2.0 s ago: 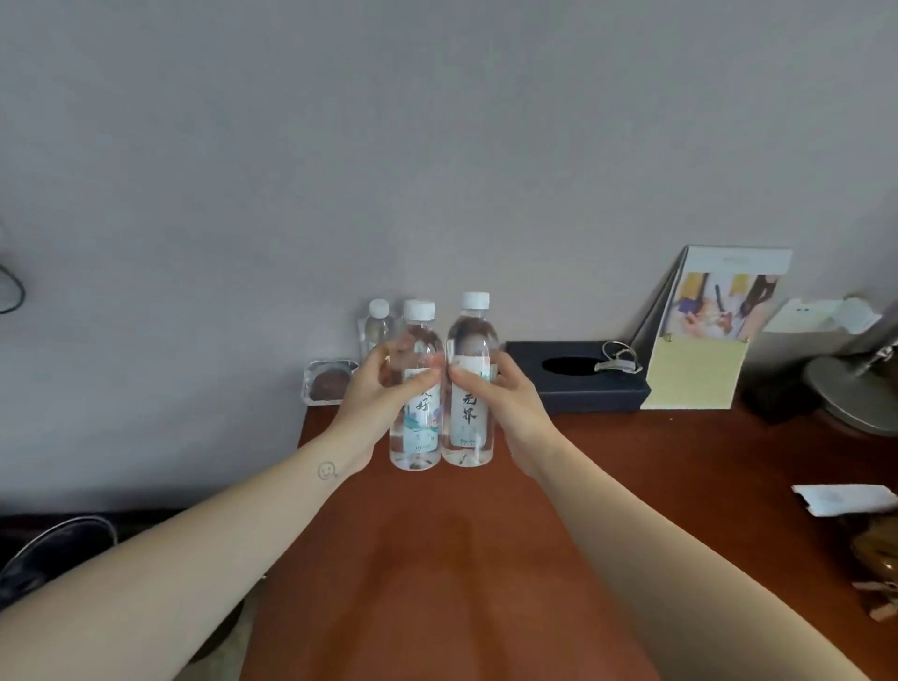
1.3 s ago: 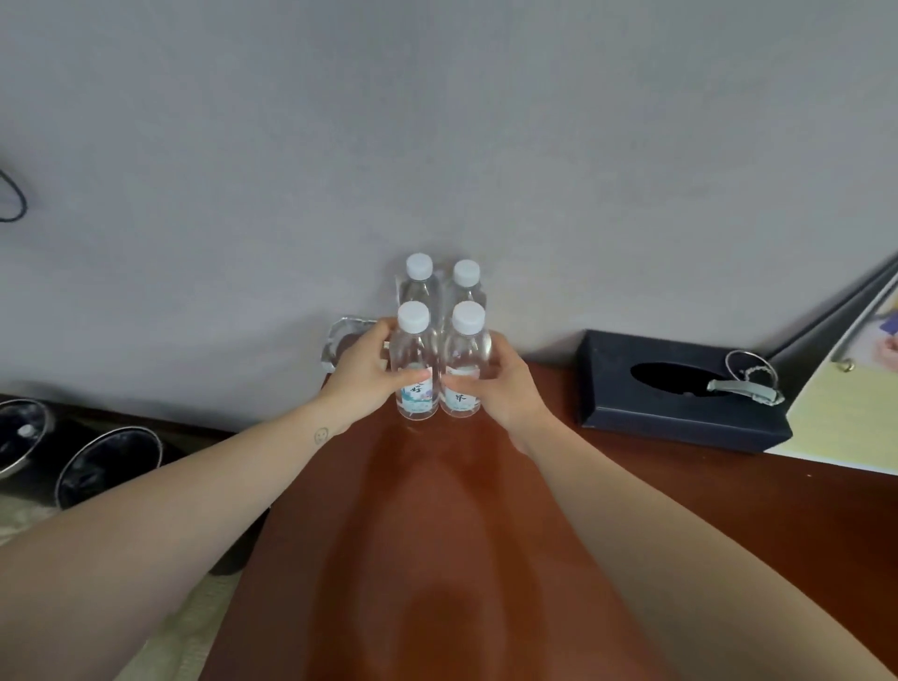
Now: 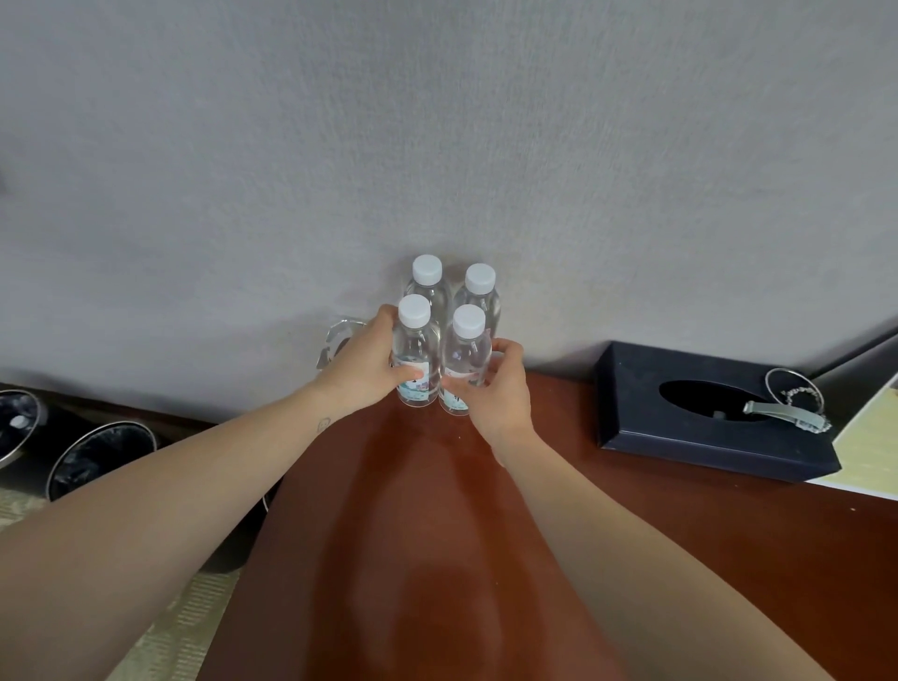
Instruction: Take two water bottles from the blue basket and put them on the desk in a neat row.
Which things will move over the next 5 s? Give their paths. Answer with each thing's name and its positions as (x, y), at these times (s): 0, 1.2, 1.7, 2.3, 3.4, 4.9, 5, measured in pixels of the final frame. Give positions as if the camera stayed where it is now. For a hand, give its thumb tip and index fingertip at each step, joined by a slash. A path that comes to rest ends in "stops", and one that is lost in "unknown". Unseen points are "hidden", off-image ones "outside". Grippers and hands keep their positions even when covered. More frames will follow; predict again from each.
clear water bottle with white cap: (414, 354) (428, 339) (428, 339) hidden hidden hidden hidden
clear water bottle with white cap: (463, 361) (491, 337) (491, 337) hidden hidden hidden hidden
left hand: (419, 369)/(406, 322) outside unknown
right hand: (441, 378)/(484, 345) outside/(37, 258) unknown

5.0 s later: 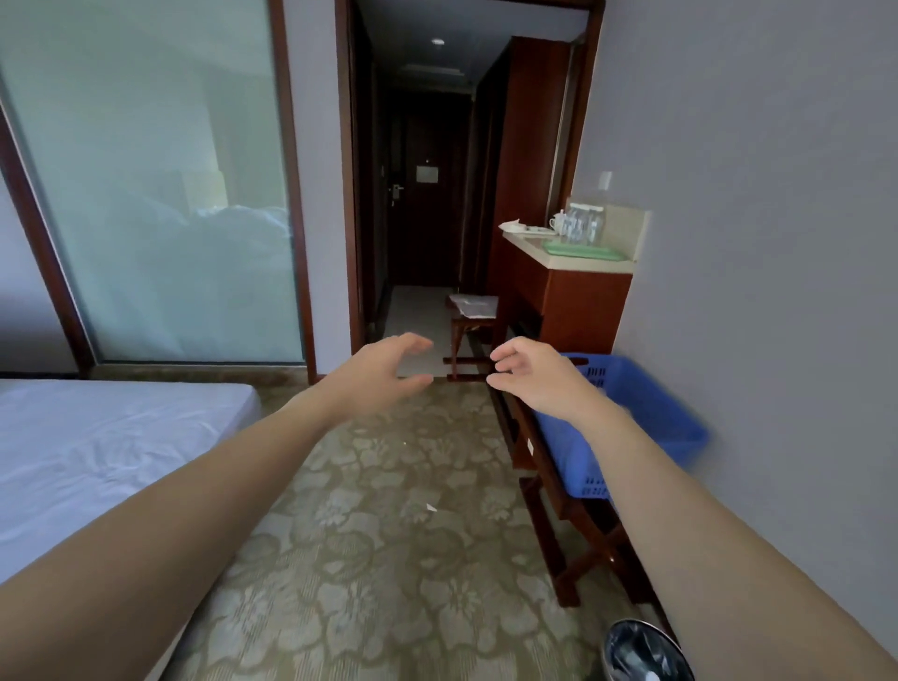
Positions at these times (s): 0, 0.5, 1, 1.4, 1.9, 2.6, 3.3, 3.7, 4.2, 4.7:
clear plastic bag: (593, 408) (593, 408) (593, 408) (593, 408) (593, 408) (593, 408) (593, 408) (593, 402) (594, 425) (591, 445)
left hand: (431, 376)/(431, 342) (451, 329)/(455, 309) (475, 302)/(484, 288) (512, 297)/(519, 284) (562, 302)/(568, 294) (603, 331)/(613, 327) (613, 390)/(620, 393) (597, 414)/(598, 418) (587, 439)/(585, 445) (574, 449)/(577, 459)
right hand: (486, 375)/(488, 357) (493, 345)/(496, 334) (522, 320)/(527, 311) (561, 318)/(567, 308) (592, 319)/(596, 310) (623, 342)/(629, 341) (617, 393)/(618, 393) (596, 415)/(603, 422) (607, 439)/(615, 446) (594, 464)/(594, 473)

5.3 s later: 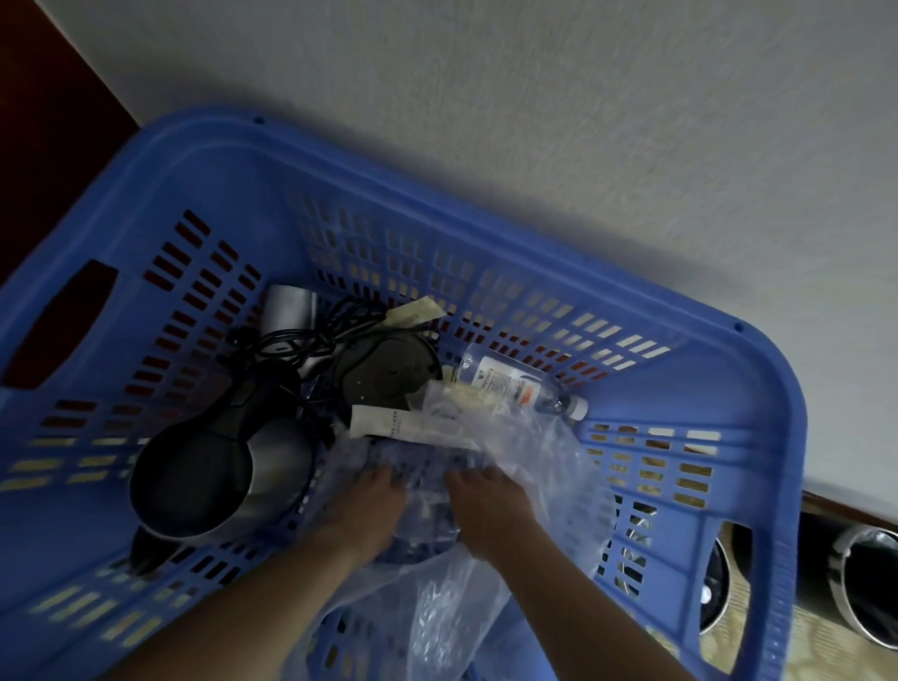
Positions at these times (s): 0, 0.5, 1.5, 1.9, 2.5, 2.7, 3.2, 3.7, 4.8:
clear water bottle with white cap: (518, 385) (518, 385) (520, 364) (557, 173) hidden hidden hidden hidden hidden
clear water bottle with white cap: (432, 513) (461, 430) (487, 477) (575, 514) hidden hidden hidden hidden hidden
clear plastic bag: (456, 548) (436, 549) (436, 549) (436, 549) (436, 549) (436, 549) hidden hidden hidden
left hand: (388, 511)/(400, 473) (450, 336)/(446, 326) (491, 396)/(471, 381) (555, 272)/(475, 221) unknown
right hand: (467, 516)/(455, 476) (436, 467)/(455, 407) (457, 519)/(475, 432) (527, 593)/(536, 424) unknown

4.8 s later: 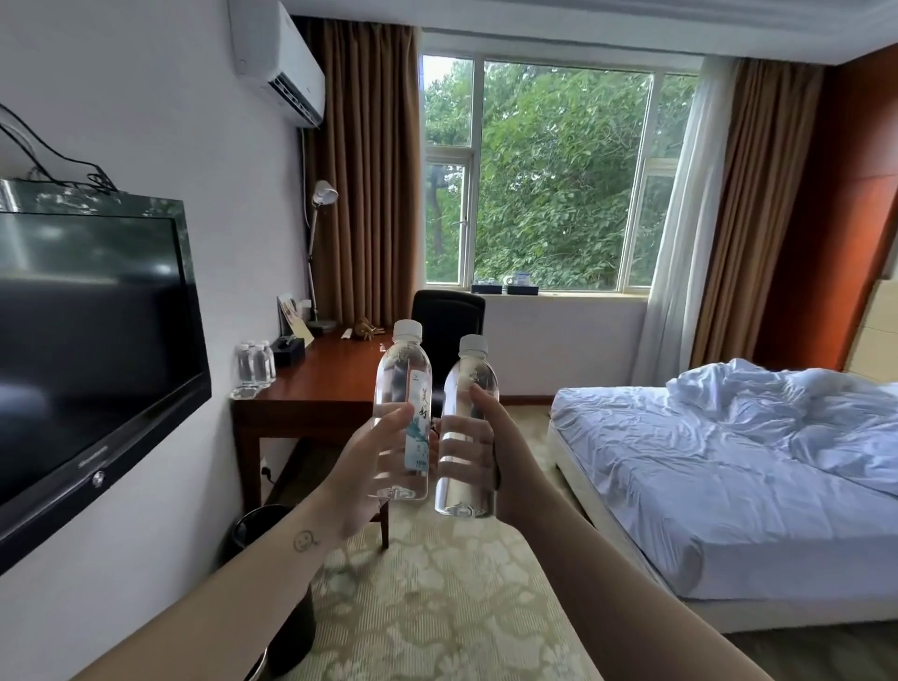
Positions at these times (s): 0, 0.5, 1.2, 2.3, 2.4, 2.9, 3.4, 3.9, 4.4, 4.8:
clear water bottle with white cap: (403, 413) (463, 350) (453, 317) (446, 289) (450, 286) (432, 293) (391, 285) (361, 288) (344, 292) (333, 297)
clear water bottle with white cap: (467, 428) (507, 363) (485, 327) (468, 296) (471, 293) (452, 296) (408, 286) (373, 293) (355, 292) (345, 294)
left hand: (419, 414)/(424, 415) (477, 349)/(474, 356) (464, 315)/(461, 323) (453, 285)/(453, 293) (458, 282)/(456, 290) (440, 291)/(437, 297) (396, 282)/(393, 286) (371, 283)/(363, 291) (354, 288)/(344, 295) (343, 294)/(333, 299)
right hand: (461, 391)/(454, 414) (503, 335)/(498, 351) (484, 304)/(471, 322) (466, 282)/(459, 293) (469, 280)/(462, 291) (448, 286)/(447, 293) (405, 276)/(401, 285) (370, 281)/(363, 292) (353, 282)/(342, 294) (342, 286)/(333, 295)

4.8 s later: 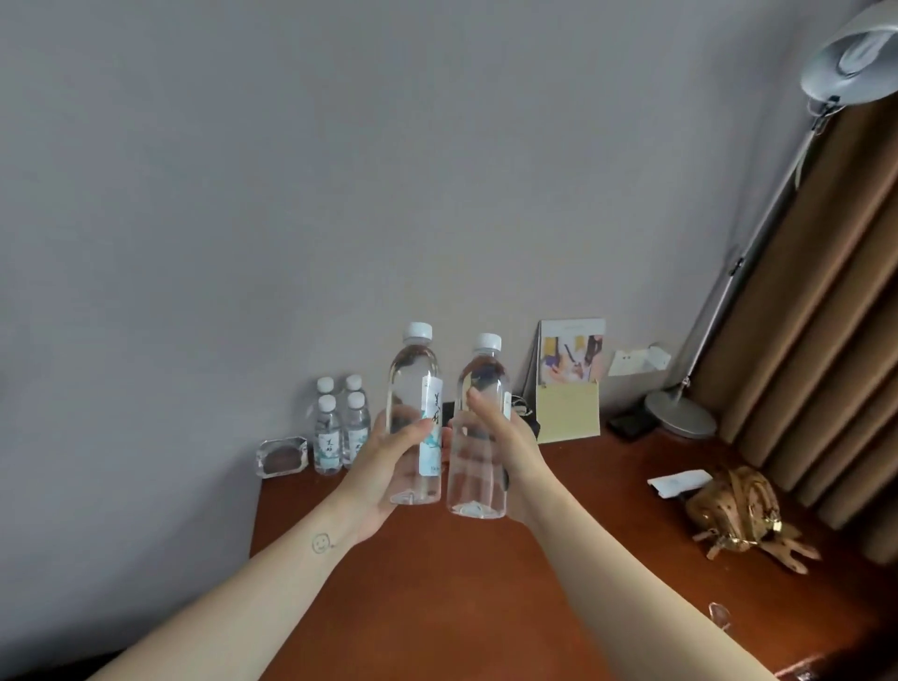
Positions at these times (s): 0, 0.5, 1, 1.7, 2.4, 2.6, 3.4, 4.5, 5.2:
clear water bottle with white cap: (328, 435) (328, 435) (328, 435) (328, 435) (328, 435) (328, 435) (324, 383) (377, 407) (381, 395)
clear water bottle with white cap: (358, 430) (358, 430) (358, 430) (358, 430) (358, 430) (358, 430) (358, 430) (355, 421) (387, 423)
clear water bottle with white cap: (414, 416) (401, 421) (373, 441) (325, 455) stops
clear water bottle with white cap: (480, 428) (442, 410) (406, 443) (361, 449) stops
left hand: (438, 427)/(433, 418) (416, 411)/(397, 379) (390, 445)/(371, 397) (338, 453)/(329, 423) (337, 405)/(326, 406) (317, 390)/(315, 384) (290, 386)/(297, 387) (351, 406)/(354, 404) (384, 403)/(384, 395)
right hand: (461, 396)/(458, 403) (426, 383)/(424, 395) (393, 439)/(407, 420) (349, 433)/(360, 422) (342, 386)/(356, 399) (349, 384)/(359, 382) (328, 349)/(328, 339) (378, 389)/(372, 377) (393, 396)/(387, 380)

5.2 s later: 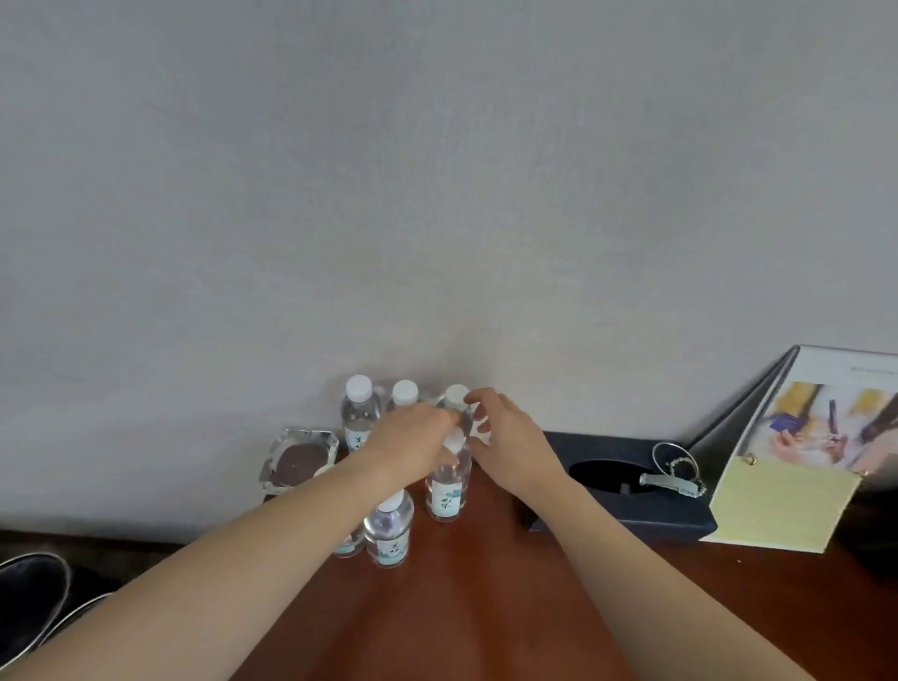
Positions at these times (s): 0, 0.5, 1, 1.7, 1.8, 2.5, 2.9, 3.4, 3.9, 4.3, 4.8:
clear water bottle with white cap: (449, 479) (454, 482) (443, 479) (443, 479) (443, 479) (445, 484) (441, 480) (439, 472) (441, 472) (427, 494) (427, 494)
clear water bottle with white cap: (344, 522) (344, 522) (338, 519) (348, 480) (351, 472) (353, 466) stops
clear water bottle with white cap: (389, 527) (389, 527) (386, 529) (393, 486) (395, 476) (399, 468) stops
left hand: (451, 444)/(454, 426) (410, 464)/(409, 421) (331, 499)/(348, 459) (343, 448)/(357, 408) (344, 441)/(357, 407) (347, 438)/(356, 408) (349, 443)/(353, 408) (347, 439)/(352, 411) (349, 440)/(351, 412) (358, 441)/(362, 405) (359, 443)/(360, 418)
right hand: (468, 437)/(464, 401) (456, 448)/(442, 404) (392, 508)/(369, 479) (421, 449)/(399, 434) (421, 440)/(397, 411) (458, 457)/(446, 425) (465, 446)/(453, 412) (465, 440)/(454, 401) (462, 445)/(456, 407) (386, 440)/(391, 410) (396, 444)/(392, 416)

